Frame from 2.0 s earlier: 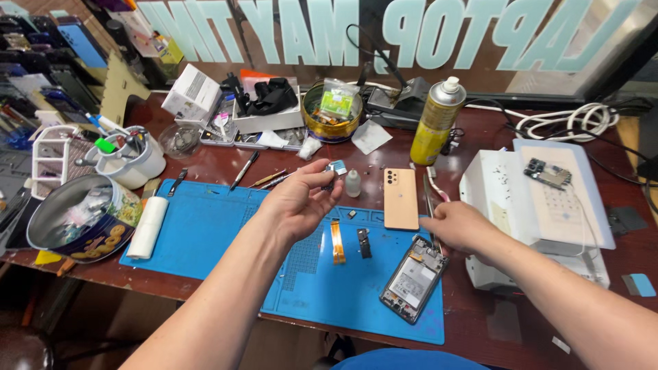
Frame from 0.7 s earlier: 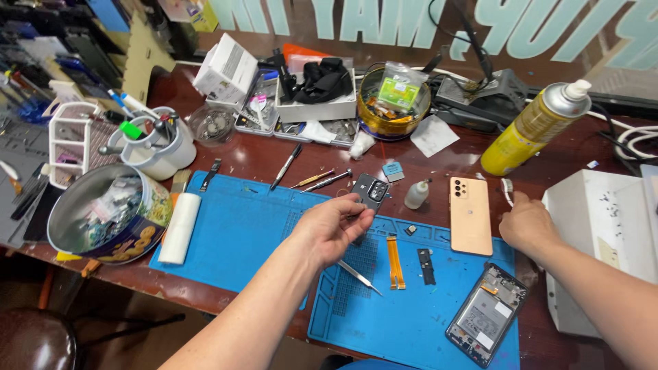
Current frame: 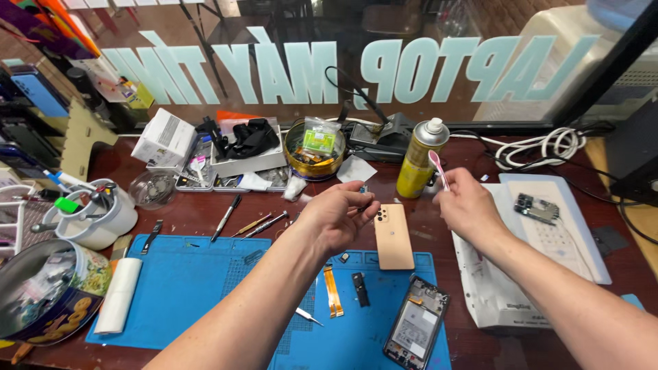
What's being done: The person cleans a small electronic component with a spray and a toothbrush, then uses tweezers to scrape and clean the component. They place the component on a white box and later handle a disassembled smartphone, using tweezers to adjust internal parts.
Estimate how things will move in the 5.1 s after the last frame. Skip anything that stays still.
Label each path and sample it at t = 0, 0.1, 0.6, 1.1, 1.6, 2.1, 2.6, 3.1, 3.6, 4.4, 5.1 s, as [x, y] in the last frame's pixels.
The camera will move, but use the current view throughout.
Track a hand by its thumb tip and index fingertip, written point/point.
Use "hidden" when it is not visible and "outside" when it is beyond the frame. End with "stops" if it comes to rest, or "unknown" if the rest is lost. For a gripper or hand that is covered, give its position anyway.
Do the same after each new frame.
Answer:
pink and white toothbrush: [443, 177] [453, 155] [441, 130] [439, 130] [446, 134] [416, 190] [425, 201] [432, 187] [448, 173] [435, 188] [442, 237]
small circuit board component: [363, 191] [371, 182] [387, 169] [394, 167] [399, 175] [395, 196] [397, 199] [399, 187] [402, 185] [400, 193] [375, 217]
left hand: [369, 195]/[361, 182] [375, 190]/[370, 177] [384, 171]/[382, 163] [390, 168]/[390, 162] [392, 177]/[396, 172] [387, 191]/[393, 189] [391, 193]/[396, 193] [391, 187]/[396, 181] [392, 184]/[402, 182] [391, 191]/[404, 182] [347, 175]/[368, 188]
right hand: [443, 194]/[443, 182] [455, 172]/[449, 152] [442, 133]/[437, 114] [439, 137]/[432, 117] [449, 146]/[439, 117] [425, 200]/[402, 163] [437, 210]/[407, 176] [443, 200]/[417, 168] [450, 187]/[427, 153] [444, 197]/[419, 170] [420, 204]/[418, 191]

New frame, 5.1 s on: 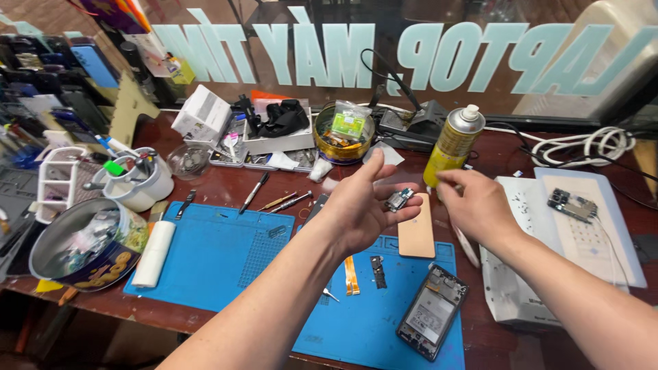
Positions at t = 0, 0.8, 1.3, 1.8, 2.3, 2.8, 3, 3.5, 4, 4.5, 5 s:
small circuit board component: [399, 198] [558, 241] [609, 243] [618, 248] [615, 245] [608, 245] [603, 244] [607, 246] stops
phone motherboard with thin cable: [573, 206] [573, 206] [573, 206] [573, 206] [573, 206] [573, 206] [573, 206] [573, 206] [574, 213] [575, 209] outside
left hand: [374, 154]/[394, 170] [570, 199]/[542, 196] [560, 254]/[541, 230] [572, 248]/[564, 239] [574, 244]/[569, 235] [566, 245]/[561, 234] [519, 207]/[511, 195] [508, 232]/[504, 227] [548, 223]/[528, 199] [551, 218]/[538, 203] [657, 201]/[632, 208]
right hand: [446, 191]/[445, 178] [553, 243]/[543, 232] [598, 249]/[599, 229] [600, 251]/[597, 242] [600, 254]/[591, 244] [593, 252]/[589, 243] [594, 252]/[589, 243] [598, 241]/[596, 237] [594, 226]/[596, 205] [581, 226]/[595, 213] outside

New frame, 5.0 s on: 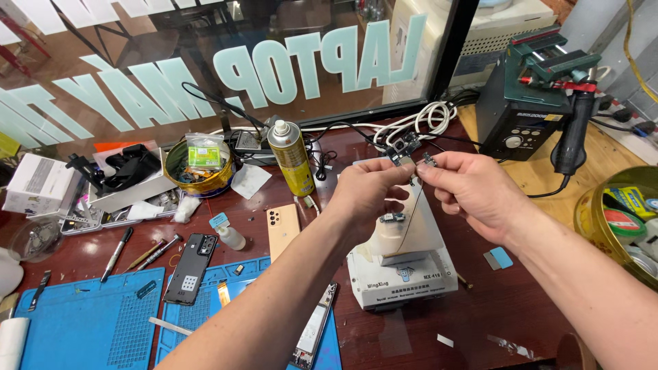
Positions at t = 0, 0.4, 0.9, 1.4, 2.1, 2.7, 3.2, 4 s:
phone motherboard with thin cable: [405, 152] [406, 149] [407, 149] [403, 159] [406, 168] [388, 171] [382, 176] [383, 174]
left hand: [411, 167]/[397, 178] [413, 161]/[396, 176] [409, 163]/[394, 170] [408, 176]/[412, 158] [406, 185]/[414, 168] [342, 186]/[349, 178] [362, 184]/[347, 172] [371, 221]/[357, 194]
right hand: [425, 169]/[423, 174] [427, 167]/[424, 179] [428, 164]/[423, 175] [409, 195]/[420, 170] [409, 205]/[422, 184] [394, 153]/[405, 167] [395, 165]/[401, 157] [427, 215]/[427, 197]

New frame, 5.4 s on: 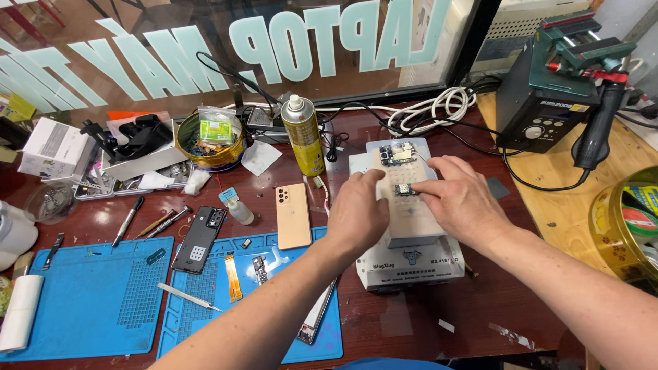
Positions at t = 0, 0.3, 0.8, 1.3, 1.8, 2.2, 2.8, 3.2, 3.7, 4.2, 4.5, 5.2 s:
left hand: [379, 202]/[379, 176] [311, 182]/[309, 171] [322, 203]/[323, 197] [338, 193]/[338, 189] [361, 185]/[359, 177] [374, 182]/[371, 174] [367, 186]/[364, 178] [396, 194]/[397, 177] [394, 205]/[398, 199] [399, 196]/[400, 192] [397, 197]/[397, 192] [385, 176]/[387, 172]
right hand: [426, 198]/[418, 187] [414, 192]/[410, 183] [413, 192]/[411, 187] [413, 192]/[413, 184] [415, 189]/[417, 185] [414, 190]/[418, 189] [416, 192]/[420, 190] [421, 189]/[418, 182] [421, 194]/[419, 187] stops

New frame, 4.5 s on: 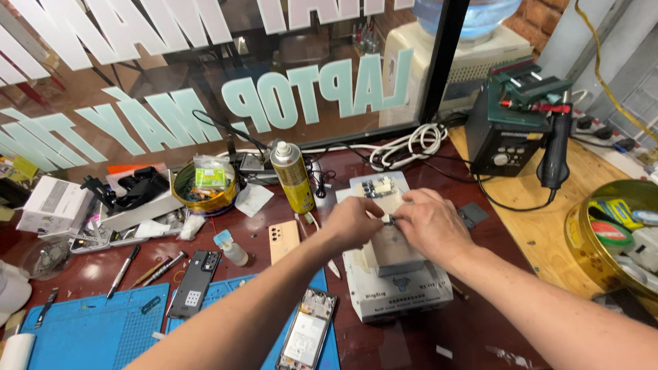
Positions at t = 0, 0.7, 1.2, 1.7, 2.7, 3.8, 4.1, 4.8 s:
left hand: [378, 222]/[378, 217] [365, 203]/[367, 199] [365, 206]/[367, 202] [374, 231]/[381, 218] [369, 231]/[382, 217] [370, 230]/[383, 219] [371, 226]/[383, 217] [372, 208]/[368, 200]

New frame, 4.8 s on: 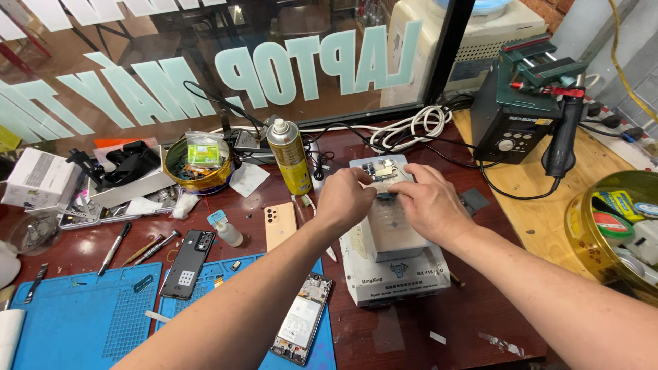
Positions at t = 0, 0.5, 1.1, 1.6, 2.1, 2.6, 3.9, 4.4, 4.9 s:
disassembled smartphone with exposed battery: [301, 319] [302, 315] [308, 299] [285, 189] [207, 179] [156, 180] [170, 162] [190, 165] [187, 167]
left hand: [370, 193]/[367, 185] [321, 300]/[289, 274] [322, 298]/[289, 255] [314, 167]/[252, 143] [190, 134]/[271, 128] [157, 121]/[243, 116] [170, 116]/[237, 123] [196, 124]/[247, 134] [192, 129]/[240, 136]
right hand: [404, 197]/[393, 189] [369, 197]/[362, 183] [359, 207]/[350, 190] [315, 198]/[299, 186] [289, 168]/[274, 170] [275, 217]/[272, 200] [275, 184]/[270, 181] [276, 190]/[274, 192] [274, 194]/[273, 196]

